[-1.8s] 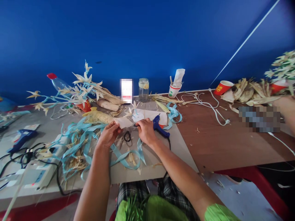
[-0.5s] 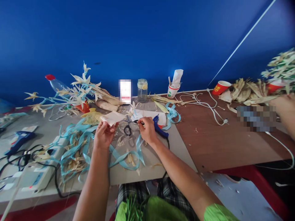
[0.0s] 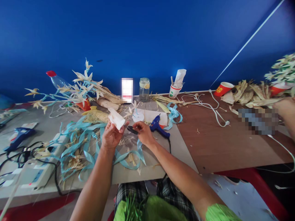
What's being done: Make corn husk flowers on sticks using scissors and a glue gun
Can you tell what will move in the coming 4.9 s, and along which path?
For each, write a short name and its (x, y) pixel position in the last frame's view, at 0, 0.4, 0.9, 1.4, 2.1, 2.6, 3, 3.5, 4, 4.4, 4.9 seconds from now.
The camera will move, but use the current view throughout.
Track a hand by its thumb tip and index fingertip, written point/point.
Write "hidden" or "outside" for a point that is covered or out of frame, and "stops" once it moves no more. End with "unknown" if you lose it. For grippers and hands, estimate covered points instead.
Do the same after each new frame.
black-handled scissors: (131, 130) (127, 136) (136, 123) (140, 123) (143, 121) (143, 121) (151, 111) (162, 113) (139, 125) (135, 131) (129, 134)
pale corn husk piece: (117, 118) (122, 117) (120, 117) (126, 117) (128, 120) (123, 118) (117, 116) (121, 119) (113, 114) (111, 116) (115, 116)
left hand: (114, 125)/(116, 122) (117, 122)/(118, 125) (119, 123)/(117, 124) (122, 122)/(121, 125) (121, 126)/(125, 126) (118, 124)/(119, 127) (115, 120)/(114, 122) (122, 121)/(121, 124) (113, 121)/(110, 122) (113, 120)/(110, 121) (115, 121)/(113, 122)
right hand: (133, 129)/(133, 128) (127, 133)/(127, 130) (136, 126)/(133, 123) (146, 116)/(135, 122) (151, 114)/(139, 120) (150, 115)/(138, 119) (157, 111)/(147, 112) (160, 112)/(169, 103) (143, 127)/(133, 125) (134, 135)/(132, 131) (129, 137)/(128, 132)

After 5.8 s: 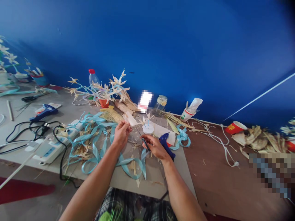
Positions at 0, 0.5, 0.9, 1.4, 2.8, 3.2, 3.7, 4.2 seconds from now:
pale corn husk piece: (130, 120) (135, 121) (137, 122) (137, 122) (138, 122) (140, 125) stops
left hand: (130, 123)/(128, 124) (135, 126)/(131, 127) (136, 126)/(133, 127) (137, 126)/(134, 127) (137, 127)/(134, 128) (140, 129)/(137, 130) (141, 130)/(138, 132) (139, 128)/(136, 129)

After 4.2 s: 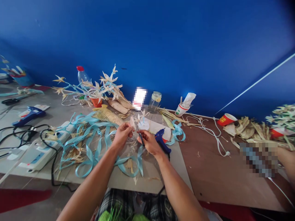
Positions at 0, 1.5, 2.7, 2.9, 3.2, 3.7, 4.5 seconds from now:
black-handled scissors: (140, 136) (147, 131) (137, 137) (137, 137) (137, 137) (138, 136) (148, 130)
left hand: (134, 126)/(131, 128) (138, 128)/(138, 131) (135, 126)/(133, 128) (136, 126)/(133, 128) (135, 126)/(133, 128) (134, 125)/(132, 127) (139, 131)/(136, 133)
right hand: (137, 138)/(137, 133) (143, 132)/(146, 126) (136, 140)/(135, 133) (135, 139)/(135, 133) (136, 138)/(134, 133) (137, 138)/(136, 132) (144, 132)/(147, 126)

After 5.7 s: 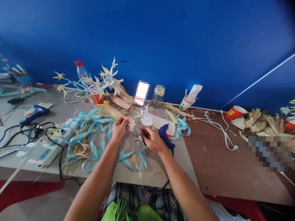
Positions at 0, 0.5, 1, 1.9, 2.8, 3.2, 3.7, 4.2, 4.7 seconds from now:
pale corn husk piece: (131, 125) (131, 125) (130, 125) (129, 125) (133, 117) (133, 116) (132, 115) (135, 118) (136, 118)
right hand: (140, 137)/(140, 132) (139, 138)/(139, 132) (139, 138)/(139, 133) (138, 138)/(137, 134) (141, 138)/(140, 131) (140, 139)/(143, 128) (143, 135)/(143, 131) (144, 136)/(144, 126) (150, 132)/(150, 131)

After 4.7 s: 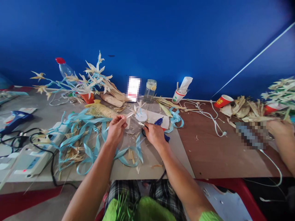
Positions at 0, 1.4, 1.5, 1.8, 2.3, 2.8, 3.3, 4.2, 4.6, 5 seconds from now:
black-handled scissors: (142, 128) (134, 127) (134, 127) (141, 134) stops
pale corn husk piece: (129, 115) (128, 115) (126, 114) (120, 113) (135, 118) (137, 119) (140, 122) (144, 123) (145, 124) (144, 125)
left hand: (126, 118)/(124, 119) (125, 118)/(123, 119) (124, 118)/(121, 118) (122, 117)/(120, 114) (136, 123)/(135, 123) (139, 125)/(135, 124) (141, 125)/(139, 124) (142, 126)/(140, 126) (143, 129)/(142, 128) (142, 129)/(142, 128)
right hand: (145, 128)/(144, 127) (135, 134)/(134, 135) (134, 133)/(132, 133) (140, 123)/(140, 124) (140, 124)/(141, 123) (139, 124)/(140, 125) (141, 125)/(141, 125) (150, 117)/(148, 122) stops

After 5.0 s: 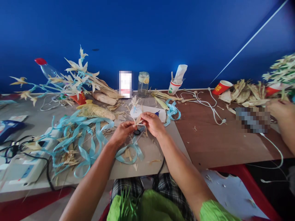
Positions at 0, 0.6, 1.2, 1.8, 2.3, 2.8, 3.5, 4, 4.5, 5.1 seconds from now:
left hand: (136, 126)/(136, 125) (137, 126)/(138, 126) (135, 128)/(139, 122) (137, 130)/(138, 128) (136, 129)/(136, 130) (134, 126)/(134, 128) (136, 125)/(136, 127) (136, 126)/(138, 126) (135, 126)/(137, 125) (129, 123)/(132, 122)
right hand: (141, 115)/(141, 118) (141, 115)/(141, 118) (143, 116)/(144, 117) (141, 122)/(138, 118) (141, 117)/(137, 113) (145, 113)/(143, 111) (140, 116)/(140, 119) (140, 115)/(144, 120) (140, 115)/(142, 120) (144, 113)/(144, 116)

